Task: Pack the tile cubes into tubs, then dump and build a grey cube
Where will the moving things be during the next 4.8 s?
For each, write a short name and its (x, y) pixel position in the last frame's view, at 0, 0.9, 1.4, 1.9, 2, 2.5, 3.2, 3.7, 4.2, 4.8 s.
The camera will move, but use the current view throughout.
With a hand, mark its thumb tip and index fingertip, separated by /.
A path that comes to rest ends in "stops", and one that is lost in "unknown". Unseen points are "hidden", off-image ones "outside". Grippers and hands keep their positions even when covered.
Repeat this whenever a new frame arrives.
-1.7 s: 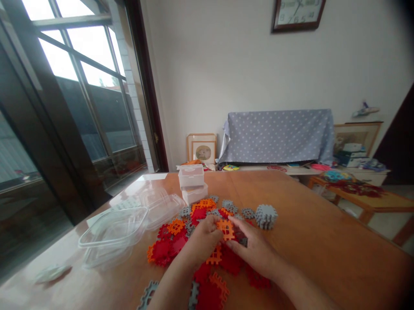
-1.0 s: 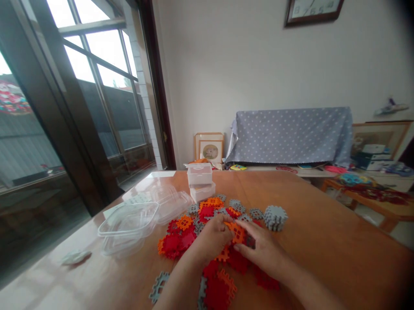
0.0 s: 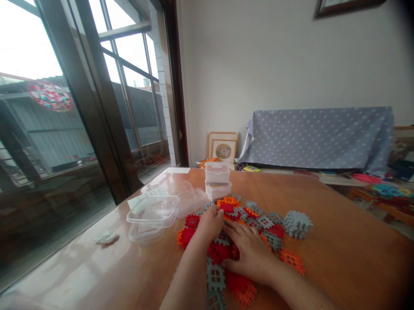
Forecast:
pile of red, orange and grey tiles: (226, 244) (232, 243) (231, 244) (231, 246) (231, 246) (231, 246) (236, 239) (238, 243) (238, 241) (235, 236)
orange lattice tile: hidden hidden (228, 211) (244, 211) (248, 210) (244, 210) hidden hidden hidden hidden
right hand: (227, 265)/(221, 226) (249, 210)/(248, 207) (228, 231)/(232, 204) (239, 215)/(237, 204) (243, 212)/(240, 204) (237, 211)/(235, 201) (215, 290)/(205, 242) (234, 231)/(221, 222) (253, 203)/(254, 198) (232, 195)/(236, 191)

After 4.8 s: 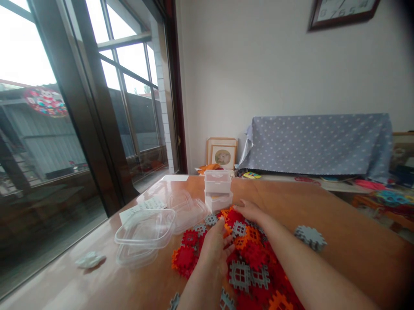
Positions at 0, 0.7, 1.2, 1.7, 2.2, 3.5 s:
pile of red, orange and grey tiles: (239, 257) (240, 259) (237, 274) (238, 281) (222, 278) (300, 280)
right hand: (234, 207)/(238, 202) (233, 212)/(236, 214) (237, 235)/(233, 229) (257, 275)/(251, 273) (261, 266)/(258, 268) (344, 232)/(325, 234)

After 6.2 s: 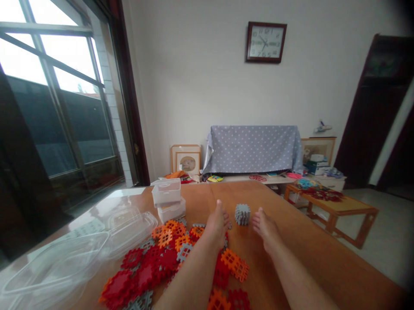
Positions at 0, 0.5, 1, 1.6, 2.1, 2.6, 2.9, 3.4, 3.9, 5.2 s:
pile of red, orange and grey tiles: (171, 258) (171, 258) (172, 273) (177, 277) (179, 278) (179, 278) (180, 276) (166, 276) (162, 272) (162, 272)
left hand: (219, 202)/(229, 209) (186, 239)/(183, 230) (196, 300)/(195, 244) (179, 250)/(179, 238) (175, 237)/(175, 239) (180, 237)/(177, 239) (176, 234)/(174, 237) (171, 232)/(170, 235) (179, 235)/(179, 241) (194, 257)/(194, 264)
right hand: (256, 209)/(253, 211) (219, 228)/(219, 222) (208, 286)/(207, 244) (211, 262)/(205, 249) (193, 275)/(193, 258) unknown

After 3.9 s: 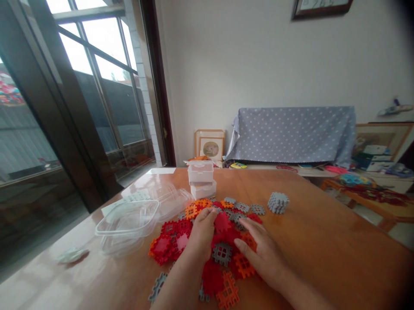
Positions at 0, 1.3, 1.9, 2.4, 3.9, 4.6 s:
solid red tile: hidden (256, 296) (265, 248) (248, 260) stops
solid red tile: hidden hidden (242, 228) (242, 228) (247, 227) (251, 238)
left hand: (220, 210)/(219, 215) (233, 231)/(234, 237) (237, 248)/(239, 235) (225, 240)/(231, 239) (231, 225)/(232, 223) (249, 235)/(244, 230)
right hand: (238, 241)/(239, 220) outside/(254, 284) (267, 262)/(263, 249) (254, 273)/(253, 255) (253, 223)/(251, 226) (252, 249)/(246, 228)

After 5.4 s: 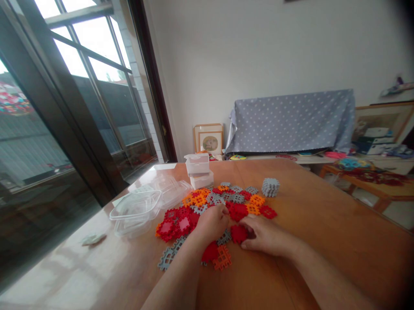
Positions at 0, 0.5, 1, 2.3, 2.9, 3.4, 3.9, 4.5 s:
solid red tile: (237, 211) (237, 211) (235, 210) (241, 213) (238, 212) (236, 209) (233, 209) (238, 220)
orange lattice tile: hidden hidden hidden (253, 229) (252, 238) (252, 240) (258, 222) (255, 209)
left hand: (222, 217)/(227, 218) (226, 217)/(229, 215) (226, 215)/(229, 215) (237, 223)/(244, 204) (239, 217)/(240, 208) (234, 210)/(232, 203) (229, 209)/(227, 202) (231, 222)/(234, 212)
right hand: (246, 245)/(246, 235) (247, 215)/(244, 206) (246, 212)/(245, 214) (246, 208)/(251, 218) (247, 208)/(245, 209) (254, 246)/(254, 231) (257, 217)/(262, 219) (241, 230)/(235, 213)

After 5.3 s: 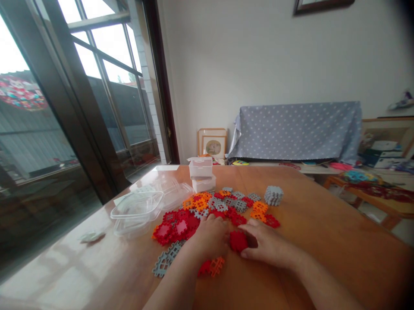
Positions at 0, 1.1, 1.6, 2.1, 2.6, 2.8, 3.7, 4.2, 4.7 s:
solid red tile: hidden hidden hidden hidden hidden hidden (211, 197) (238, 216) (240, 220)
left hand: (226, 246)/(227, 240) (232, 246)/(231, 242) (234, 250)/(230, 243) (232, 250)/(230, 244) (207, 218)/(209, 215) (212, 217)/(210, 212) (207, 198)/(207, 201) (234, 218)/(231, 218) unknown
right hand: (244, 254)/(239, 236) (254, 251)/(254, 245) (254, 252)/(254, 246) (254, 251)/(255, 246) (249, 226)/(252, 229) (249, 223)/(250, 227) (248, 222)/(248, 226) (245, 226)/(244, 203) (244, 230)/(242, 212)

